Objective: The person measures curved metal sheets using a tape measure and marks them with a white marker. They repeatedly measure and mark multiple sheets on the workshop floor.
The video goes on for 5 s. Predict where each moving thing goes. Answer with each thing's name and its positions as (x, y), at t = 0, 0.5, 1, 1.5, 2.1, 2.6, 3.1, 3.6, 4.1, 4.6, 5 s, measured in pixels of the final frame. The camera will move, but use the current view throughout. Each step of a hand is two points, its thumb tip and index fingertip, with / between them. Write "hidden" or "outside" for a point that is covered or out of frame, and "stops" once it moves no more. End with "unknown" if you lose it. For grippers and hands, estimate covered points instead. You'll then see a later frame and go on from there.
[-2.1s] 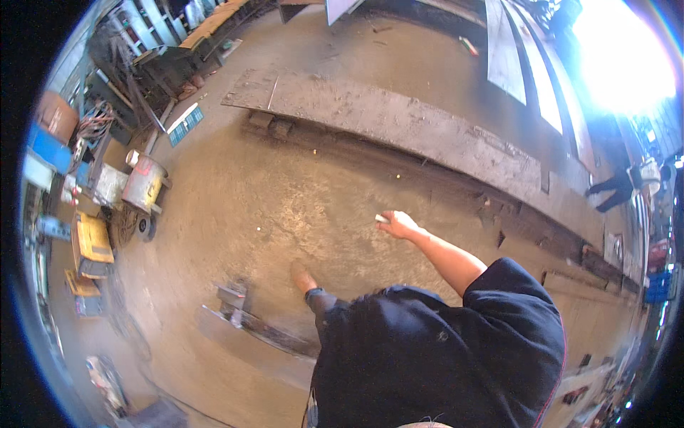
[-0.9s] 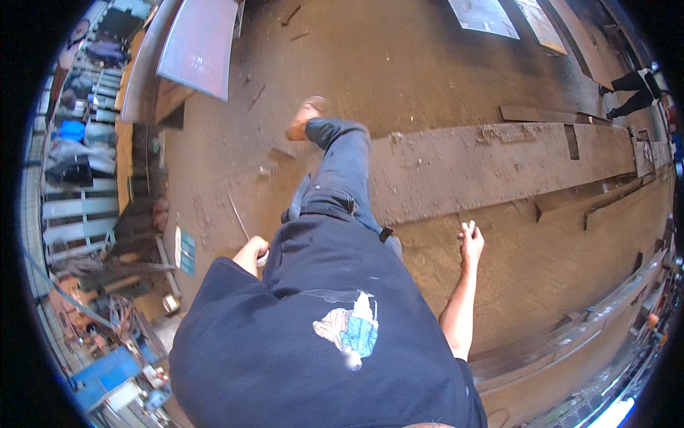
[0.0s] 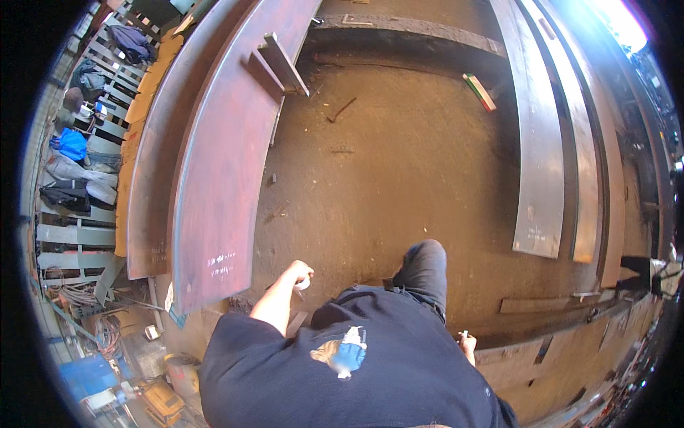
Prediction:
white chalk marker stick: (465, 335) (458, 77) (397, 37) (361, 32) (363, 29) (360, 55) (355, 103) (447, 265) (390, 363) (337, 393) outside
yellow tape measure: (302, 282) (318, 214) (336, 144) hidden hidden (506, 111) (472, 115) (464, 242) (489, 279) (502, 302) (499, 393)
L-shaped steel square: (351, 22) (351, 22) (351, 22) (344, 23) (344, 24) (352, 56) (367, 118) (494, 285) (505, 251) (514, 320) (509, 402)
left hand: (313, 277)/(311, 280) (341, 225)/(342, 234) (336, 137)/(338, 143) (406, 102)/(411, 108) (474, 91)/(480, 100) (490, 109)/(495, 118) (463, 130)/(463, 133) (466, 267)/(455, 265) (495, 250)/(493, 245) (502, 311)/(499, 309) (500, 396)/(499, 392)
right hand: (459, 335)/(461, 337) (451, 80)/(459, 78) (395, 39)/(399, 40) (361, 33)/(364, 32) (363, 30)/(362, 29) (365, 40)/(369, 40) (366, 101)/(360, 100) (457, 259)/(449, 267) (393, 361)/(384, 361) (342, 391)/(334, 389) outside

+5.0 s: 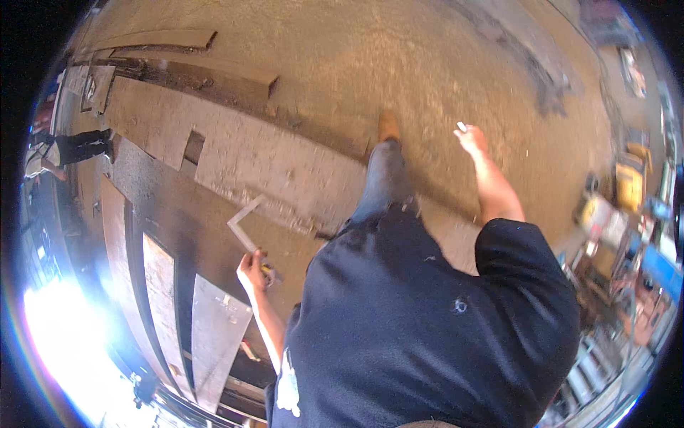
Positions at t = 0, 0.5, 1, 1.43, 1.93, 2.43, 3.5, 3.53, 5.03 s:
white chalk marker stick: (462, 127) (452, 65) outside outside outside outside outside outside outside
yellow tape measure: (268, 275) (313, 56) outside outside outside outside outside outside outside
L-shaped steel square: (237, 223) (405, 9) outside outside outside outside outside outside outside
left hand: (261, 254)/(263, 257) (349, 46)/(335, 52) outside outside outside outside outside outside outside
right hand: (454, 135)/(463, 136) (443, 58)/(436, 62) outside outside outside outside outside outside outside

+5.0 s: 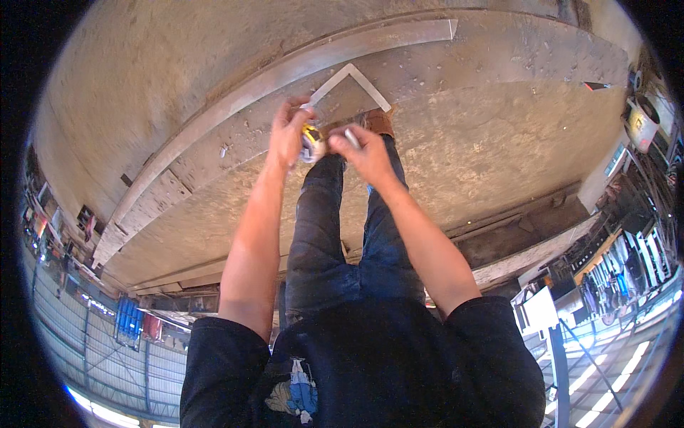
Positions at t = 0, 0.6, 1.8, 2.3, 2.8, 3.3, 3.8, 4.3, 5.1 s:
white chalk marker stick: (352, 139) (382, 121) (410, 19) (441, 32) (469, 48) (468, 53) (470, 53) (475, 53) (477, 51)
yellow tape measure: (311, 142) (350, 141) (386, 155) (414, 121) (381, 119) (294, 110) (272, 105) (234, 115) (233, 121)
left hand: (309, 111)/(307, 99) (350, 118)/(353, 116) (387, 131)/(395, 135) (408, 101)/(417, 107) (380, 99)/(371, 100) (299, 80)/(287, 79) (280, 86)/(269, 86) (237, 105)/(232, 105) (237, 105)/(228, 103)
right hand: (333, 140)/(336, 137) (360, 134)/(360, 126) (401, 24)/(409, 23) (390, 31)/(395, 22) (442, 38)/(444, 33) (449, 36)/(452, 34) (450, 38)/(453, 36) (454, 36)/(456, 36) (457, 35)/(458, 34)

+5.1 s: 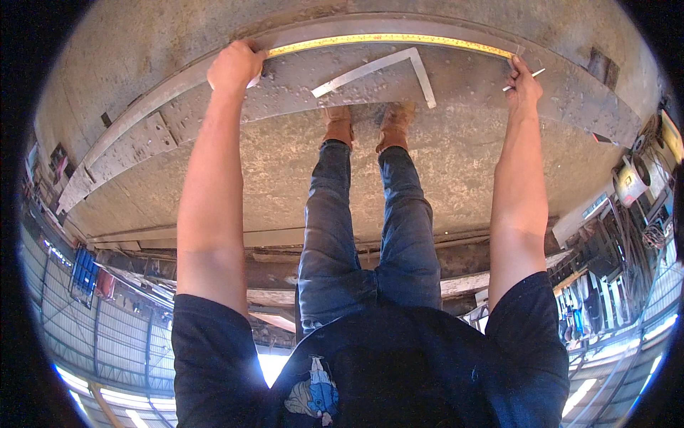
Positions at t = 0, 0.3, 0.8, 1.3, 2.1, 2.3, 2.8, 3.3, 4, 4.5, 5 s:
white chalk marker stick: (525, 79) (521, 76) (425, 44) (384, 37) (386, 38) (384, 38) (389, 62) (482, 158) (362, 308) (450, 321) (496, 328)
yellow tape measure: (254, 71) (249, 74) (249, 72) (256, 71) (261, 69) (261, 70) (263, 88) (228, 164) (316, 288) (442, 322) (495, 328)
left hand: (265, 53)/(253, 50) (260, 54)/(249, 50) (257, 55)/(245, 51) (257, 54)/(249, 49) (259, 52)/(254, 47) (260, 54)/(253, 48) (276, 67)/(271, 63) (248, 141)/(243, 139) (338, 250)/(330, 237) (527, 306)/(524, 298) (527, 317)/(526, 312)
right hand: (513, 58)/(513, 57) (509, 56)/(510, 57) (428, 51)/(435, 51) (380, 44)/(392, 45) (381, 44)/(394, 48) (381, 45)/(393, 47) (389, 57)/(397, 60) (493, 130)/(489, 131) (335, 329)/(377, 278) (445, 334)/(461, 307) (497, 337)/(501, 318)

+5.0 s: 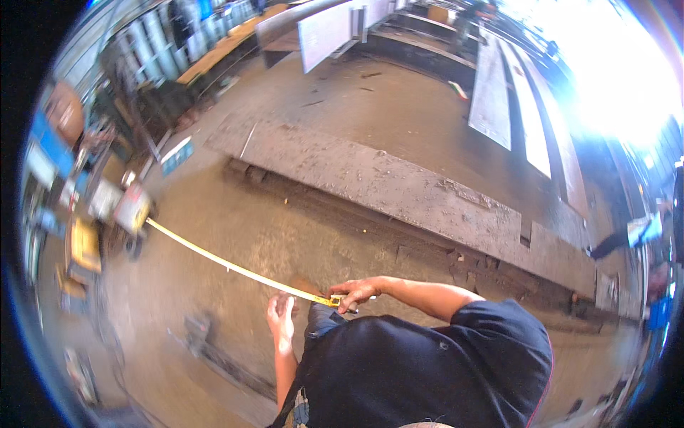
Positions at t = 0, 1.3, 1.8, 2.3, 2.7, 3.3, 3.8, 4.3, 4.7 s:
yellow tape measure: (341, 303) (337, 16) (348, 18) (349, 23) stops
left hand: (287, 296)/(288, 298) (227, 230)/(225, 236) (219, 204)/(218, 210) (221, 197)/(220, 205) (222, 197)/(221, 204) (227, 208)/(226, 216) (227, 198)/(226, 206) (232, 204)/(232, 212) (234, 205)/(234, 212)
right hand: (341, 311)/(329, 299) (330, 17)/(334, 17) (345, 21)/(346, 16) (348, 27)/(348, 21) stops

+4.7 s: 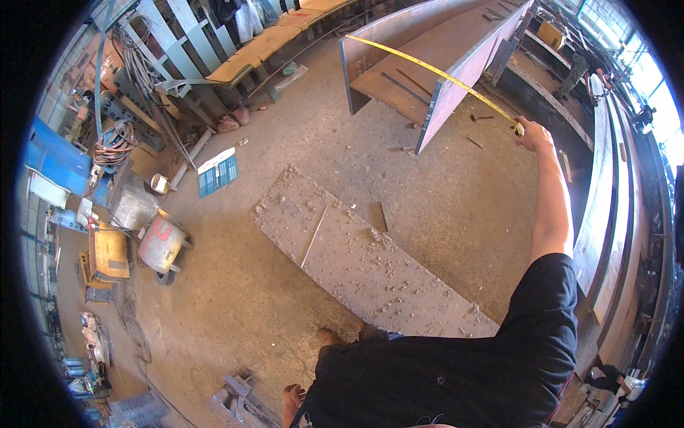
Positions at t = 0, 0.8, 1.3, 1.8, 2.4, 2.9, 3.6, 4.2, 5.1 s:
yellow tape measure: (519, 129) (519, 129) (507, 128) (367, 216) (309, 405) outside outside outside outside
left hand: (297, 385)/(296, 384) (300, 382)/(298, 381) (301, 382)/(300, 382) (330, 412)/(329, 410) outside outside outside outside outside
right hand: (518, 144)/(517, 119) (518, 143)/(518, 118) (504, 141)/(504, 118) (362, 231)/(362, 195) (310, 414)/(303, 404) outside outside outside outside

